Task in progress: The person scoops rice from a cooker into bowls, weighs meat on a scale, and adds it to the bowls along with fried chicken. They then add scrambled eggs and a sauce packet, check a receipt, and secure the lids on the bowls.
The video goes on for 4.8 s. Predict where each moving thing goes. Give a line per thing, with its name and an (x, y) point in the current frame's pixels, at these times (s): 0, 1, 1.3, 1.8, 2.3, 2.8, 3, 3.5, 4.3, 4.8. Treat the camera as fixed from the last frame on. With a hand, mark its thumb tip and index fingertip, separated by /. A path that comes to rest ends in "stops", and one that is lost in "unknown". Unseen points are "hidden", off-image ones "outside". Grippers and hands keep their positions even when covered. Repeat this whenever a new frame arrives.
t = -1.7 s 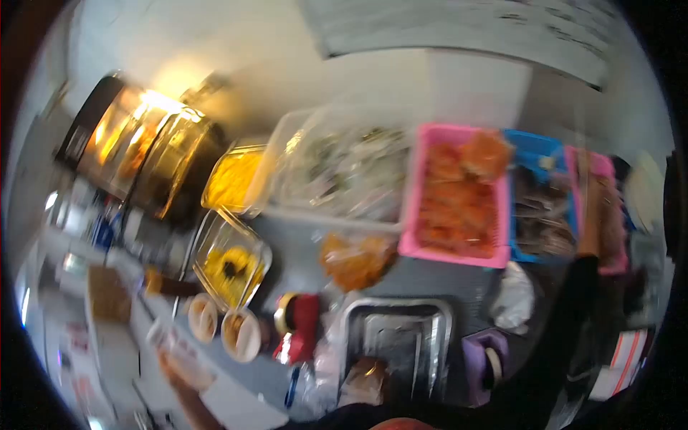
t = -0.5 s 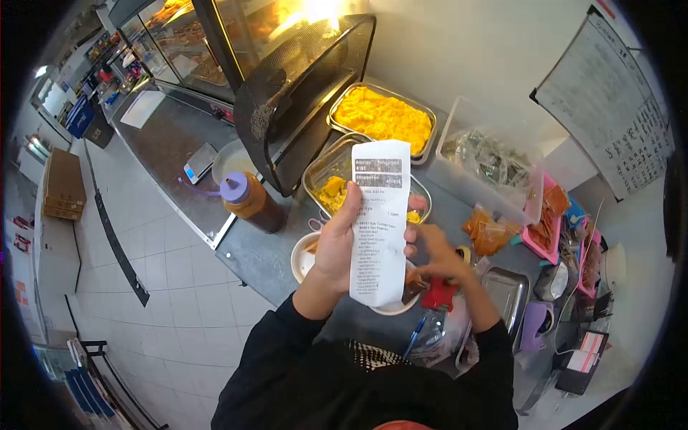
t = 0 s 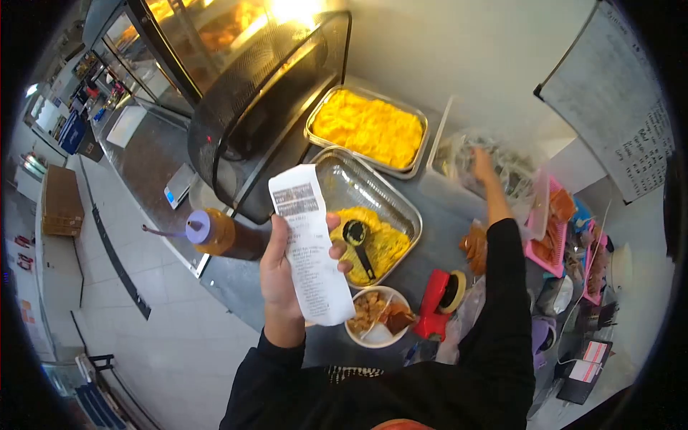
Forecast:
white paper receipt: (311, 245) (247, 382) (235, 372) (276, 233) (289, 221) stops
small packet of green flakes: hidden (453, 283) (379, 336) (376, 330) stops
black serving scoop: (357, 241) (357, 241) (357, 241) (353, 230) (339, 224) (328, 225) (342, 220) (344, 223) (351, 244) (351, 237)
half-empty steel tray of scrambled eggs: (365, 218) (365, 218) (365, 218) (365, 218) (345, 211) stops
left hand: (271, 219)/(310, 199) (205, 365)/(218, 349) (196, 359)/(205, 338) (284, 240)/(279, 225) (303, 234)/(280, 213) (303, 232)/(287, 215) stops
right hand: (473, 166)/(473, 149) (469, 272)/(464, 258) (388, 334)/(389, 329) (358, 248)/(367, 221) (343, 246)/(342, 220) (343, 241)/(320, 221) (353, 244)/(337, 220) (353, 238)/(345, 210) (357, 266)/(345, 242) (352, 259)/(348, 236)

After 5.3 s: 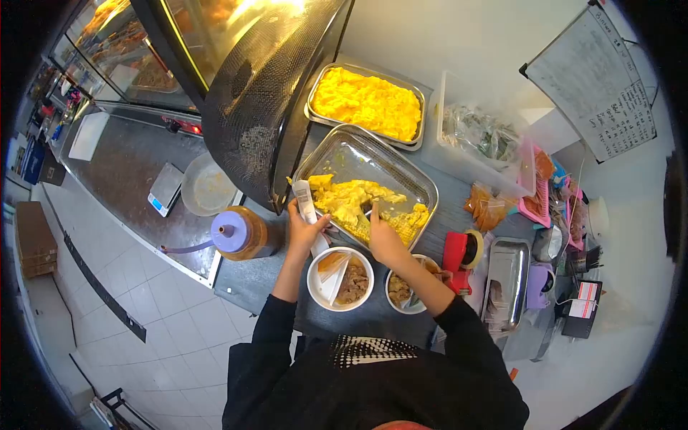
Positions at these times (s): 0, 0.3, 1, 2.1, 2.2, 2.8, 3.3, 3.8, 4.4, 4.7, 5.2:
white paper receipt: (307, 206) (307, 206) (307, 204) (309, 203) (309, 203) (308, 230) (275, 281) (272, 284) (269, 286) (268, 287) (295, 309)
black serving scoop: (370, 209) (343, 204) (383, 244) (357, 223) (365, 229) (384, 231) (322, 279) (328, 267) (334, 285) (334, 271) (386, 226)
half-empty steel tray of scrambled eggs: (365, 189) (364, 191) (368, 197) (373, 200) stops
left hand: (329, 217)/(305, 199) (328, 216)/(305, 198) (328, 212)/(309, 201) (328, 210)/(315, 203) (328, 210)/(315, 203) (305, 244)/(305, 224) (277, 292)/(279, 277) unknown
right hand: (379, 231)/(384, 200) (360, 226)/(345, 198) (397, 260)/(391, 239) (372, 244)/(364, 216) (379, 243)/(370, 218) (402, 240)/(386, 229) (352, 296)/(324, 288) (358, 288)/(331, 278) (362, 300)/(337, 295) (365, 288)/(339, 274) (368, 277)/(375, 244)

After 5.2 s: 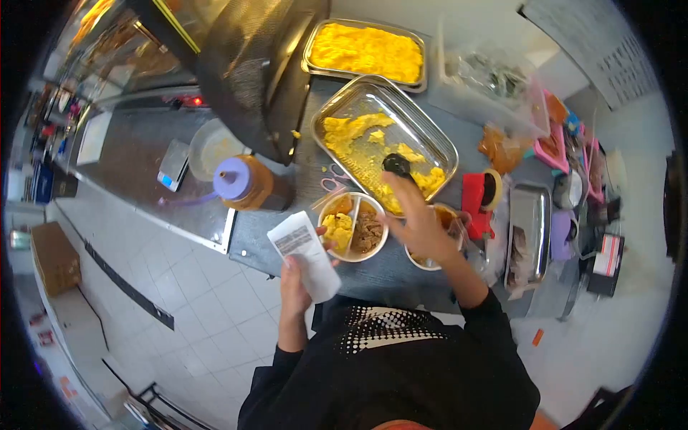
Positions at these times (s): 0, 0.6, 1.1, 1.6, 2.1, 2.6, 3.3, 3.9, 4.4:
white paper receipt: (305, 256) (428, 312) (435, 279) (440, 279) stops
blue ballpoint pen: hidden (471, 261) (511, 271) (505, 274) (409, 309) (411, 300) (408, 303) stops
left hand: (287, 255)/(308, 228) (467, 291)/(473, 284) (479, 285)/(486, 278) (498, 277)/(501, 270) (403, 295)/(406, 294) (429, 278)/(425, 279) (427, 281)/(423, 287) stops
right hand: (380, 214)/(385, 177) (436, 317)/(436, 306) (441, 293)/(444, 276) (442, 293)/(446, 272) (438, 296)/(452, 265) stops

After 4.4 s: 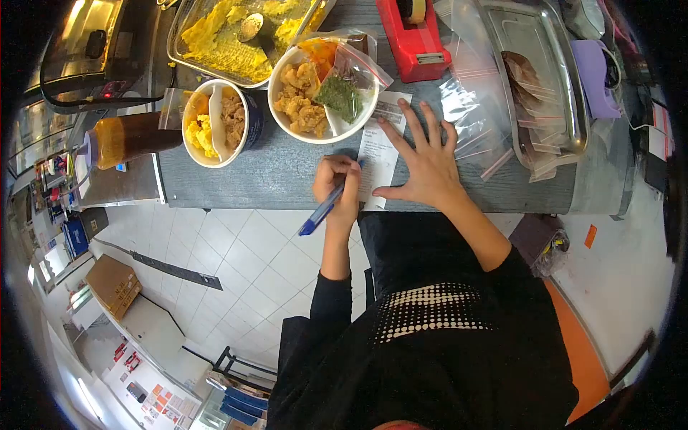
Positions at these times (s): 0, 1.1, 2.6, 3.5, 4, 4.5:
blue ballpoint pen: (325, 207) (300, 202) (305, 200) (319, 212) (320, 222) (379, 183)
left hand: (352, 167)/(347, 173) (305, 175)/(306, 173) (317, 175)/(315, 173) (347, 177)/(344, 178) (349, 189)/(348, 190) (384, 171)/(391, 153)
right hand: (383, 191)/(387, 121) (382, 190)/(386, 125) (383, 193)/(386, 124) (384, 192)/(387, 124) (385, 192)/(386, 123) (395, 186)/(410, 123)

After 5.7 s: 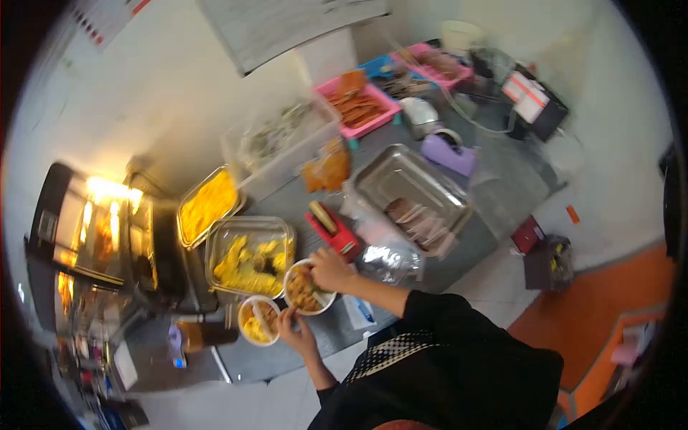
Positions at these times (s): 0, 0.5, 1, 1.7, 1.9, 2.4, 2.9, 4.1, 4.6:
clear round plastic lid: hidden hidden hidden (524, 26) (543, 52) (556, 105) (541, 106) (565, 118) (546, 275)
stack of clear plastic lids: hidden hidden hidden (522, 27) (540, 54) (548, 107) (534, 107) (560, 124) (538, 284)
left hand: (296, 314)/(295, 309) (380, 294)/(361, 287) (422, 221)/(402, 224) (467, 161)/(460, 154) (540, 110)/(525, 82) (569, 139)/(546, 102) (542, 126)/(518, 112) (582, 130)/(542, 101) (555, 293)/(503, 250)
right hand: (311, 275)/(314, 272) (405, 232)/(404, 214) (565, 80)/(567, 79) (528, 26)/(530, 24) (551, 51)/(550, 46) (564, 116)/(559, 102) (551, 130)/(551, 125) (568, 130)/(557, 92) (533, 259)/(534, 251)

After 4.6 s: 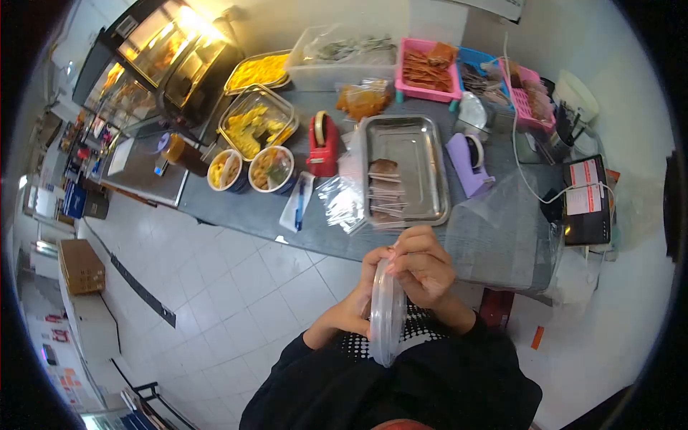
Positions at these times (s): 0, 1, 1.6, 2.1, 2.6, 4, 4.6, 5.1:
small packet of green flakes: (278, 172) (278, 172) (280, 172) (280, 173) (283, 172) (234, 148) hidden hidden
white paper bowl of fried chicken: (271, 169) (271, 169) (271, 169) (272, 167) (271, 163) (198, 131) stops
clear round plastic lid: (392, 312) (251, 145) (252, 160) (260, 160) (263, 155) (209, 133) stops
stack of clear plastic lids: (383, 312) (249, 211) (249, 206) (249, 206) (249, 206) (235, 205) (227, 157) (236, 166)
left hand: (393, 344)/(389, 250) (237, 220)/(228, 220) (242, 189)/(238, 179) (257, 161)/(257, 152) (263, 152)/(264, 149) (206, 188)/(199, 184) (180, 171)/(184, 170) (194, 181)/(199, 177)
right hand: (387, 275)/(390, 267) (270, 158)/(265, 150) (265, 190)/(264, 179) (293, 154)/(292, 148) (294, 153)/(293, 152) (219, 186)/(213, 173) (204, 174)/(189, 161) (214, 187)/(199, 175)

